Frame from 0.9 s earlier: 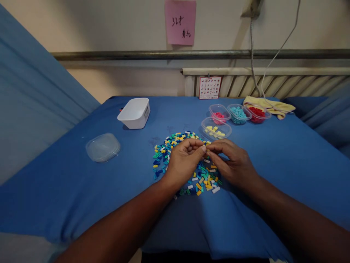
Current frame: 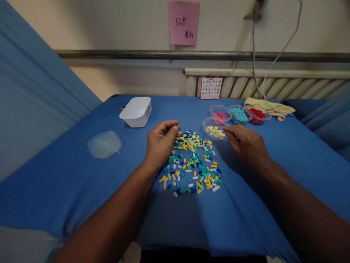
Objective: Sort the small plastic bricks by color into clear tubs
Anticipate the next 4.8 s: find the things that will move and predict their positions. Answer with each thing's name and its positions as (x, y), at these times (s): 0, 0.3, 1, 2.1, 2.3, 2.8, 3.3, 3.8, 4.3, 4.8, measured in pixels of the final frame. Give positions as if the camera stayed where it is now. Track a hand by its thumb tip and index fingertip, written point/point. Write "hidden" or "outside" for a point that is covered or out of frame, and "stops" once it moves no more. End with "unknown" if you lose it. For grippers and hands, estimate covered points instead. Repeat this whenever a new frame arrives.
left hand: (180, 127)/(179, 124) (170, 123)/(169, 120) (191, 145)/(198, 142) (160, 141)/(163, 141) (165, 149)/(166, 151) (150, 149)/(156, 149) (157, 150)/(161, 152) (207, 156)/(205, 157) (208, 155)/(204, 152) (208, 154)/(207, 152)
right hand: (226, 135)/(219, 132) (215, 150)/(205, 145) (227, 132)/(220, 127) (211, 166)/(205, 166) (212, 165)/(207, 166) (211, 165)/(208, 166) (211, 165)/(208, 166) (202, 157)/(203, 155) (206, 155)/(207, 152) (206, 153)/(206, 152)

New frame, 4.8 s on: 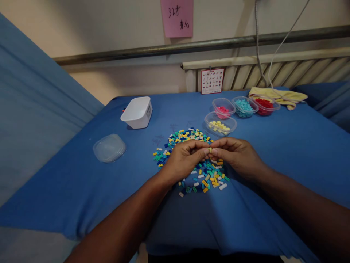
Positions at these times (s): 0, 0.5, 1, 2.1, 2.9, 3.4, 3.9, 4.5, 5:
left hand: (212, 151)/(211, 149) (212, 153)/(211, 152) (212, 153)/(211, 155) (169, 145)/(177, 146) (176, 152)/(184, 150) (213, 160)/(210, 156) (164, 136)/(167, 135) (165, 148)/(170, 147) (171, 151)/(174, 152)
right hand: (210, 151)/(210, 149) (211, 152)/(211, 149) (209, 154)/(212, 152) (219, 150)/(212, 151) (218, 154)/(211, 154) (211, 162)/(206, 157) (217, 155)/(210, 151) (215, 158)/(209, 154) (214, 158)/(208, 155)

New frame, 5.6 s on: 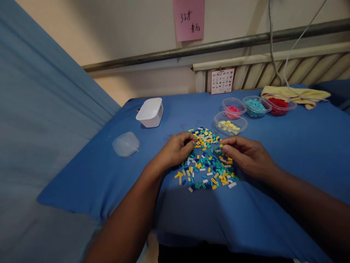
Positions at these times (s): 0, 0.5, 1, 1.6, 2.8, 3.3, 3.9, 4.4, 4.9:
pale yellow brick: hidden (218, 145) (219, 144) (220, 144) (221, 143) (240, 121) hidden hidden hidden
left hand: (195, 143)/(198, 145) (219, 147)/(219, 143) (222, 147)/(218, 144) (221, 145)/(218, 144) (221, 144)/(218, 143) (199, 140)/(205, 140) (180, 139)/(181, 141) (176, 141)/(182, 138) (185, 140)/(188, 140)
right hand: (222, 148)/(219, 147) (217, 146)/(217, 148) (219, 144)/(217, 148) (221, 142)/(218, 148) (220, 142)/(218, 147) (241, 122)/(242, 122) (235, 141)/(230, 141) (232, 146)/(227, 146) (229, 148)/(226, 149)

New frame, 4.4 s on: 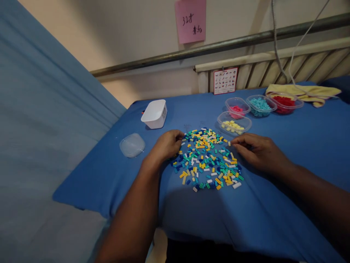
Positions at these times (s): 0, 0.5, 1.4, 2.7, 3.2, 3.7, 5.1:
left hand: (180, 142)/(186, 138) (189, 140)/(192, 140) (193, 141)/(196, 137) (200, 142)/(202, 139) (202, 140)/(203, 140) (225, 145)/(224, 142) (195, 141)/(197, 142)
right hand: (236, 146)/(231, 146) (233, 148)/(230, 148) (228, 152)/(225, 154) (227, 145)/(222, 146) (225, 143)/(224, 143) (223, 142)/(222, 144) (242, 126)/(238, 122)

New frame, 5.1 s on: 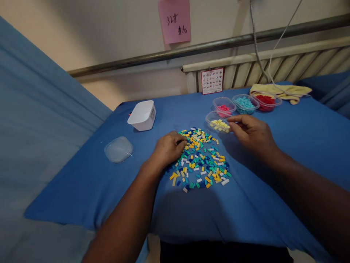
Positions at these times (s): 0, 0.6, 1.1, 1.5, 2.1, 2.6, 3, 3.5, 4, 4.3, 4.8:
left hand: (185, 142)/(188, 143) (184, 146)/(188, 147) (185, 146)/(189, 147) (188, 146)/(189, 149) (213, 144)/(210, 144) (212, 143)/(209, 140) (213, 146)/(207, 142) (215, 143)/(208, 138) (182, 128)/(182, 125) (188, 138)/(194, 132) (180, 136)/(183, 132)
right hand: (229, 125)/(225, 122) (213, 149)/(207, 149) (212, 152)/(206, 152) (211, 153)/(205, 153) (212, 148)/(207, 145) (212, 147)/(208, 146) (212, 147)/(208, 146) (212, 147)/(208, 144) (235, 119)/(229, 113) (211, 144)/(203, 136) (201, 162)/(193, 147)

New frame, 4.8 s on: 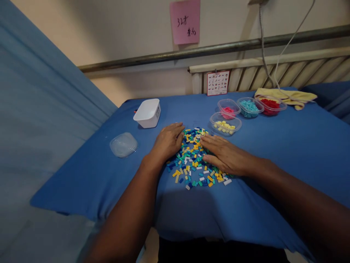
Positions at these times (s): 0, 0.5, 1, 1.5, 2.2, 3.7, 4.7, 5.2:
pale yellow brick: hidden hidden hidden hidden hidden (217, 140) (219, 144) (232, 127)
left hand: (184, 135)/(187, 130) (181, 137)/(186, 134) (181, 141)/(182, 139) (178, 142)/(184, 139) (187, 138)/(189, 138) (218, 144)/(217, 140) (221, 146)/(219, 146) (181, 123)/(183, 122)
right hand: (204, 161)/(196, 145) (206, 168)/(197, 157) (211, 164)/(205, 160) (213, 164)/(207, 161) (212, 163)/(207, 161) (217, 142)/(215, 144) (218, 144)/(217, 149) (233, 125)/(233, 125)

